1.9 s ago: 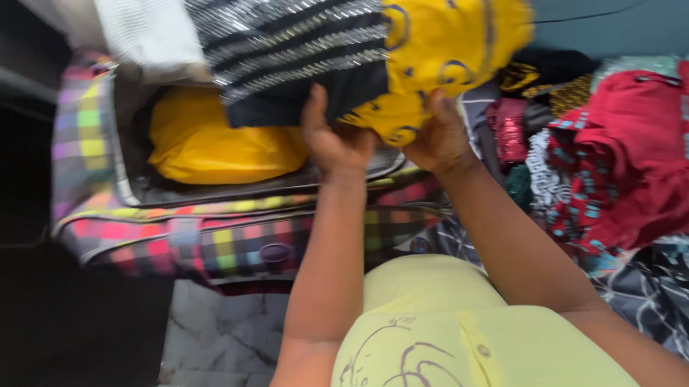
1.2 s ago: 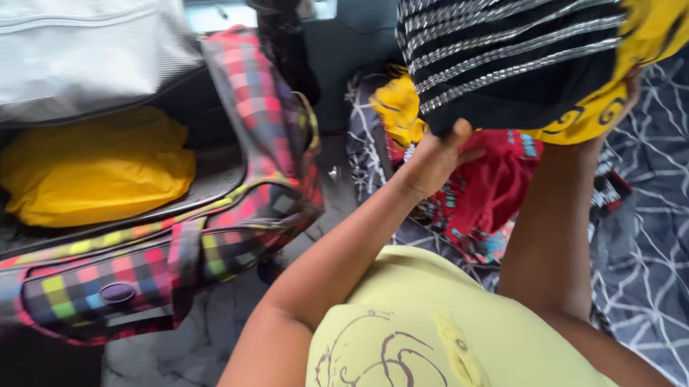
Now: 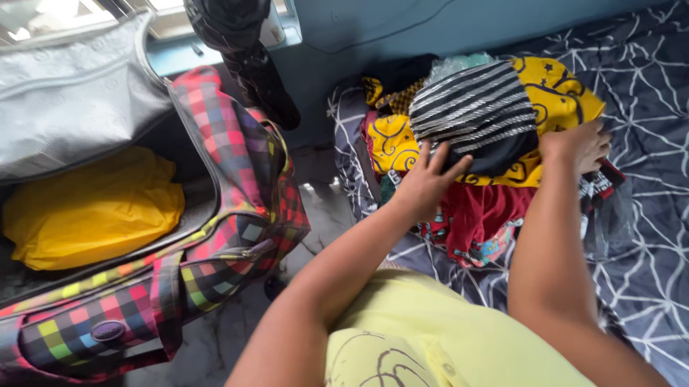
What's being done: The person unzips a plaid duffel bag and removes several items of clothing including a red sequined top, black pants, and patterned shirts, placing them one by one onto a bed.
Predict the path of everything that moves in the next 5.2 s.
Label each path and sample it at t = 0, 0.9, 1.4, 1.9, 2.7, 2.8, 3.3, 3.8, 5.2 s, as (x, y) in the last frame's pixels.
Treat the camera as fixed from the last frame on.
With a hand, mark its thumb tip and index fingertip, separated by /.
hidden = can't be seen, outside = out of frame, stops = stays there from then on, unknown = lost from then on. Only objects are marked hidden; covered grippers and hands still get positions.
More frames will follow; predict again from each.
black silver-striped and yellow patterned clothes bundle: (490, 120) (484, 113) (493, 101) stops
yellow plastic bag: (95, 207) (95, 207) (95, 207) (95, 207) (122, 201) (130, 201) (135, 206) (190, 187) (355, 154)
left hand: (436, 211)/(472, 158) (458, 180)/(482, 137) (418, 166)/(427, 118) (192, 174)/(180, 161) (102, 213)/(64, 216) (110, 210)/(71, 216) (92, 209)/(100, 214) (150, 197)/(152, 215) (297, 144)/(285, 124)
right hand: (557, 127)/(602, 123) (498, 110)/(519, 89) (461, 99)/(470, 83) (206, 175)/(197, 168) (174, 190)/(204, 184) (179, 189)/(210, 188) (157, 184)/(200, 186) (232, 161)/(260, 168) (483, 144)/(486, 132)

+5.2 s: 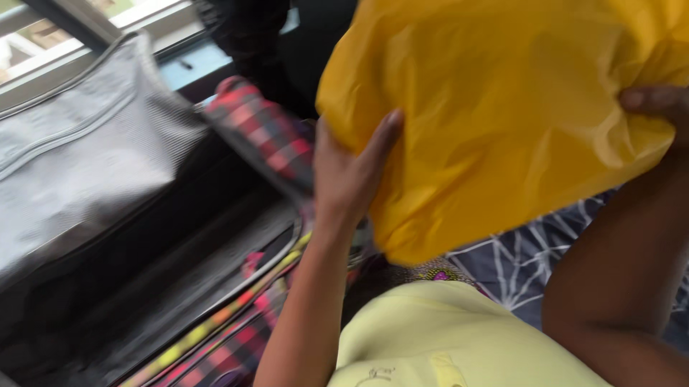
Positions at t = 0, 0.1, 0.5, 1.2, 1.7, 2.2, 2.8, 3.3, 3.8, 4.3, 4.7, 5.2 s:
black silver-striped and yellow patterned clothes bundle: (532, 13) (532, 13) (532, 13) (573, 56) (595, 18) stops
yellow plastic bag: (506, 108) (578, 85) (645, 40) (649, 99) (662, 94) (648, 115) (615, 188) stops
folded black pants: (286, 227) (286, 227) (286, 227) (286, 227) (286, 227) (286, 227) (286, 227) (286, 227) (286, 227) (309, 209) (244, 217) (210, 209)
pink and teal fabric strip: (253, 263) (253, 263) (253, 263) (253, 263) (253, 263) (253, 263) (253, 263) (253, 263) (255, 252) (299, 241) (223, 188) (230, 201)
left hand: (395, 117)/(359, 96) (490, 77)/(440, 57) (622, 55)/(546, 40) (558, 113)/(583, 50) (553, 106)/(581, 42) (550, 101)/(565, 45) (485, 108)/(473, 80) (198, 238)/(189, 230) (242, 287)/(240, 278) (260, 281)/(260, 274) (232, 243)/(219, 241) (207, 220)/(232, 198)
right hand: (622, 53)/(606, 38) outside/(686, 13) outside (584, 93)/(634, 67) (653, 72)/outside (635, 91)/(678, 87) (619, 59)/(676, 36) unknown

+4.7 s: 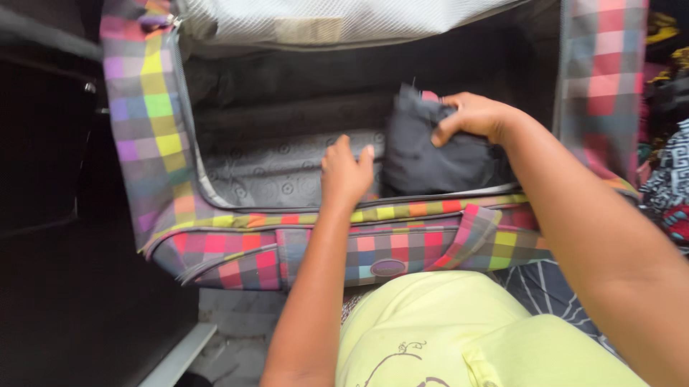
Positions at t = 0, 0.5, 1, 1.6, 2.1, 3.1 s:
folded black pants: (436, 145) (497, 127) outside outside outside outside
pink and teal fabric strip: (430, 97) (487, 129) (588, 186) (620, 182) outside (666, 198)
left hand: (374, 154)/(348, 139) (464, 132)/(471, 122) outside outside outside outside
right hand: (440, 145)/(428, 131) (531, 101)/(488, 99) outside outside outside outside

